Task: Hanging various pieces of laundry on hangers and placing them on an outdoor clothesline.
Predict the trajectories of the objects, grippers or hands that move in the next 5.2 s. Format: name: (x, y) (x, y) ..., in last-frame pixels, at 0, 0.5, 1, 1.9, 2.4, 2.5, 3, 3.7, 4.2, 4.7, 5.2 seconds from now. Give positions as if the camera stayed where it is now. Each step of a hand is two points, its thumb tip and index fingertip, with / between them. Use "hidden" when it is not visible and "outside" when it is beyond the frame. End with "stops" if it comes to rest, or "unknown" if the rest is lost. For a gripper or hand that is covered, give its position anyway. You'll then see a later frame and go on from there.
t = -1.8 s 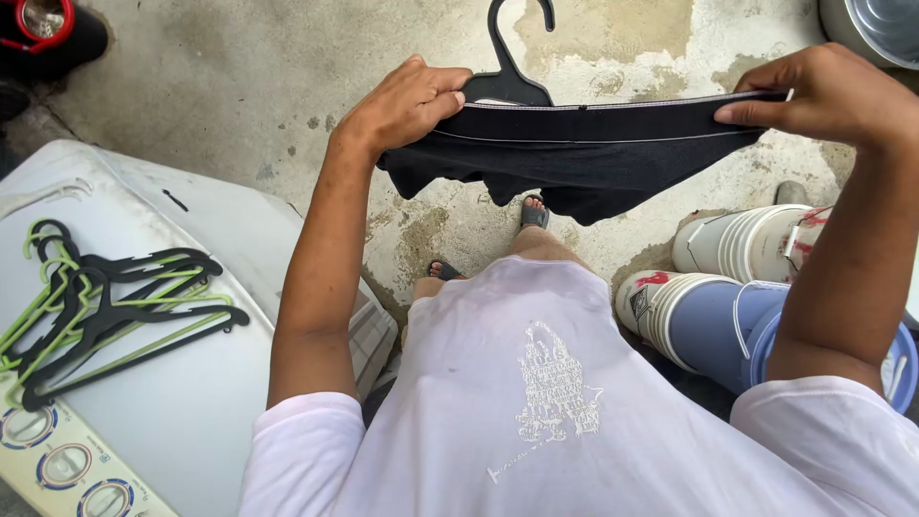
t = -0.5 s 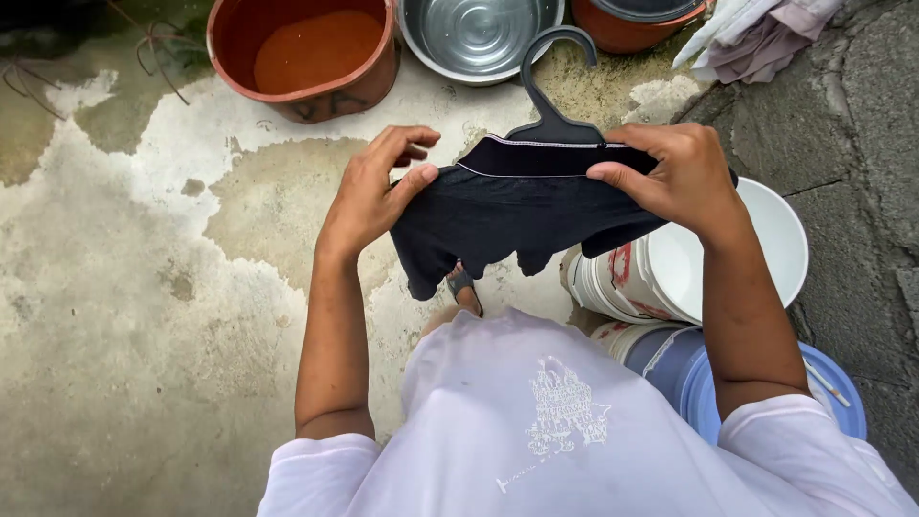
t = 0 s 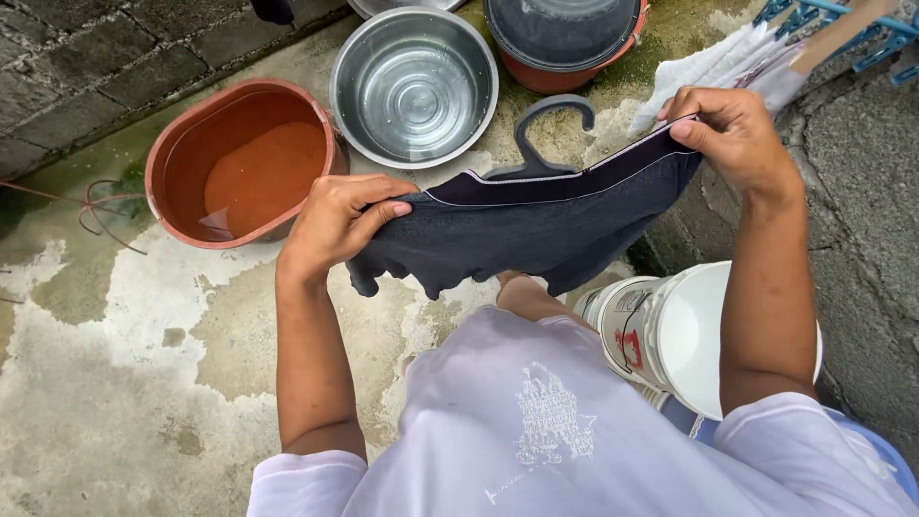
dark gray garment with striped band: (524, 223) outside outside outside hidden hidden hidden hidden hidden hidden hidden
black plastic hanger: (534, 164) outside hidden hidden hidden hidden hidden hidden hidden hidden hidden
left hand: (410, 209)/(413, 189) outside outside outside (448, 213)/(434, 212) (470, 270)/(455, 269) (512, 469)/(500, 482) outside outside outside outside
right hand: (670, 133)/(685, 141) outside outside outside (429, 106)/(402, 131) (445, 174)/(423, 201) (464, 472)/(465, 512) outside outside outside outside

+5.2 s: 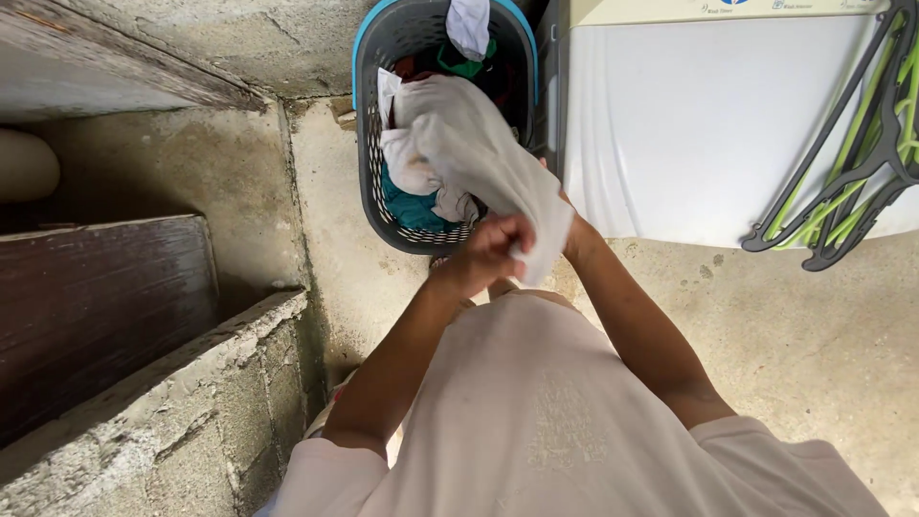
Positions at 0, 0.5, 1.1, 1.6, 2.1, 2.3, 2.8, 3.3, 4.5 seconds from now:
small white printed shirt: (481, 158) (515, 258) (658, 377) outside outside (880, 491) outside outside outside
light green plastic hanger: hidden hidden hidden hidden hidden hidden (877, 153) (888, 130) outside
black plastic hanger: hidden hidden hidden (823, 188) (823, 188) (823, 188) (868, 91) (761, 114) (761, 114)
left hand: (518, 273)/(522, 255) (521, 156)/(555, 141) (721, 340)/(716, 339) outside/(768, 502) outside (888, 364)/(894, 334) (770, 184)/(805, 142) (822, 196)/(841, 158) outside
right hand: (539, 171)/(508, 180) (527, 355)/(500, 313) (699, 449)/(702, 424) outside outside outside outside outside outside

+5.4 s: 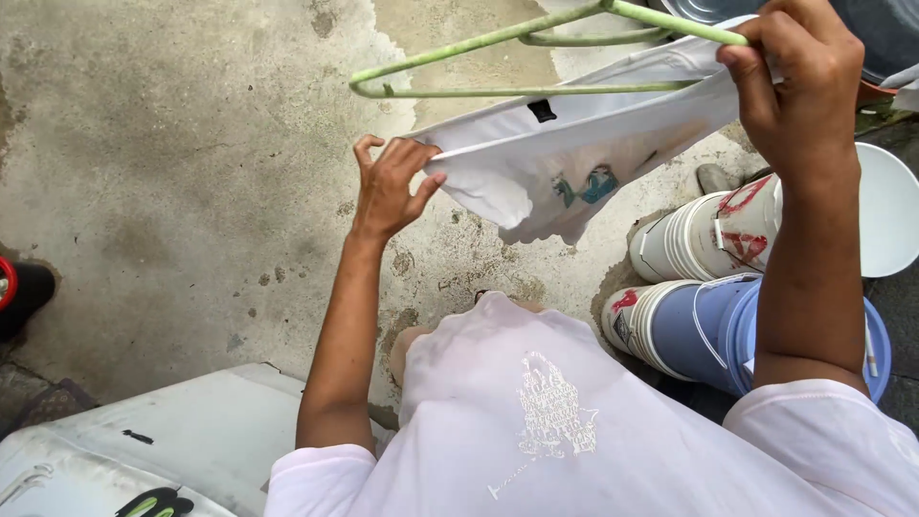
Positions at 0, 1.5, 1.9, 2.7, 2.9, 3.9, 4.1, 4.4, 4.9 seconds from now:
small white printed shirt: (574, 165) outside outside outside outside stops
light green plastic hanger: (574, 43) outside outside outside outside outside outside outside hidden
left hand: (448, 175)/(438, 158) outside outside outside outside outside outside outside outside
right hand: (734, 67)/(741, 60) outside outside outside outside outside outside outside outside

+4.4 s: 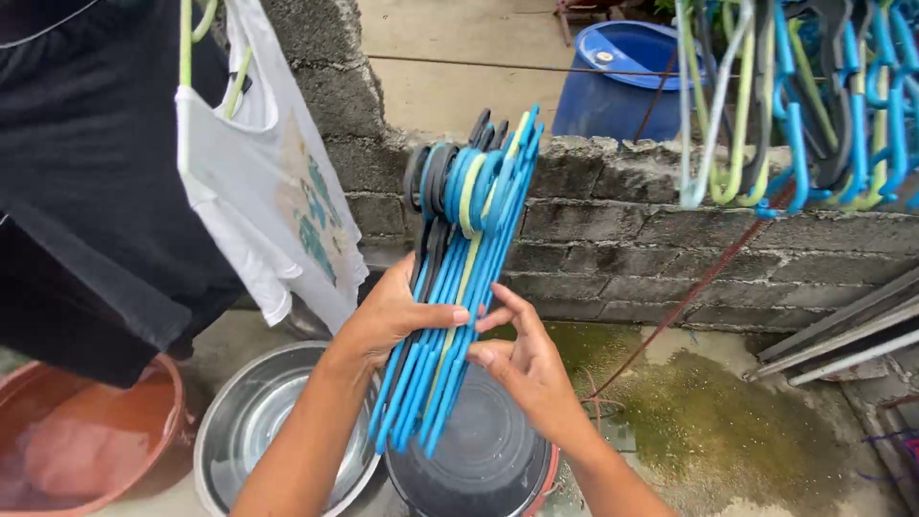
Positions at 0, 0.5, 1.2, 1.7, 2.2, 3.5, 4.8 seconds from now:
bunch of mostly blue hangers: (457, 280) outside outside hidden hidden hidden hidden
left hand: (463, 314)/(464, 265) outside outside unknown
right hand: (486, 348)/(501, 286) outside outside unknown

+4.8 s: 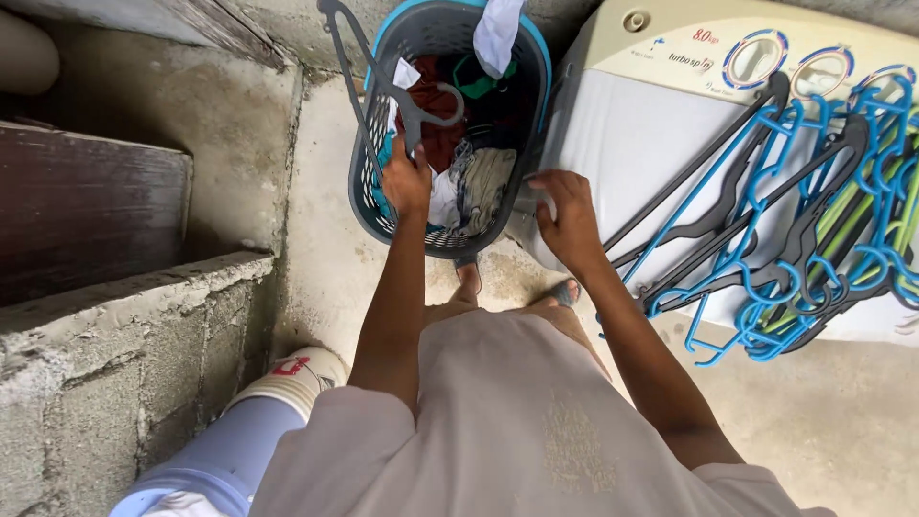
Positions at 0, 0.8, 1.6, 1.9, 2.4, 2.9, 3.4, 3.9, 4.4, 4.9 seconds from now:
dark gray plastic hanger: (388, 93) (399, 116) (292, 117) (330, 127) (304, 145) (282, 159) (356, 126) (448, 136) (375, 131) (418, 113)
small teal shirt: (382, 180) (390, 171) (453, 142) (504, 225) (503, 316) (382, 197) (422, 218) (431, 250) (464, 206) (394, 231)
left hand: (417, 141)/(402, 132) (413, 170)/(409, 174) (352, 112)/(348, 102) (390, 160)/(379, 155) (481, 248)/(440, 171) (234, 41)/(233, 68) (403, 132)/(397, 106) (464, 206)/(458, 173) (309, 172)/(337, 145) (368, 152)/(385, 130)
right hand: (545, 209)/(536, 184) (475, 203)/(465, 187) (522, 178)/(517, 142) (632, 152)/(602, 136) (524, 220)/(529, 182) (486, 211)/(492, 189) (484, 248)/(485, 202) (483, 176)/(486, 186) (578, 164)/(583, 112) (484, 136)/(505, 125)

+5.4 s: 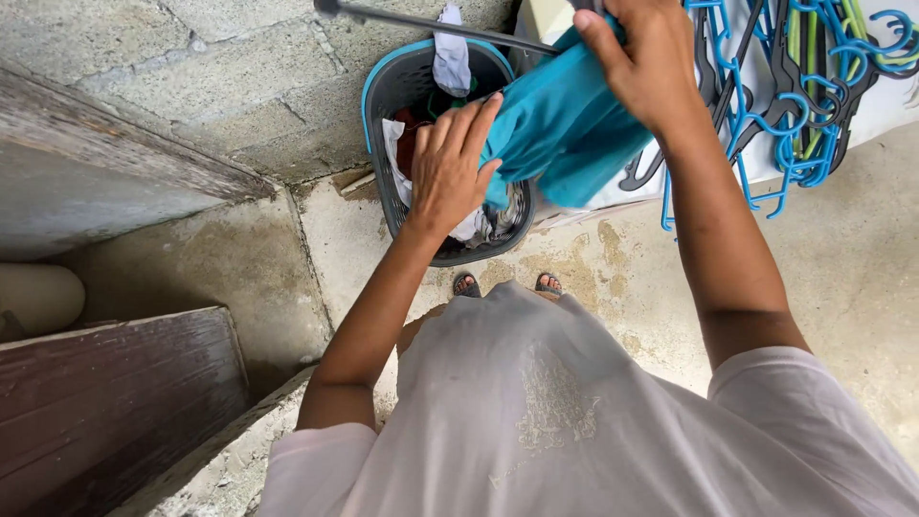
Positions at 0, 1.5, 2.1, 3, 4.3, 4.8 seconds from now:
dark gray plastic hanger: (452, 24) outside outside outside hidden hidden
small teal shirt: (567, 122) outside outside outside outside outside
left hand: (502, 168)/(489, 97) outside outside outside outside outside
right hand: (591, 29)/(603, 23) outside outside outside outside outside

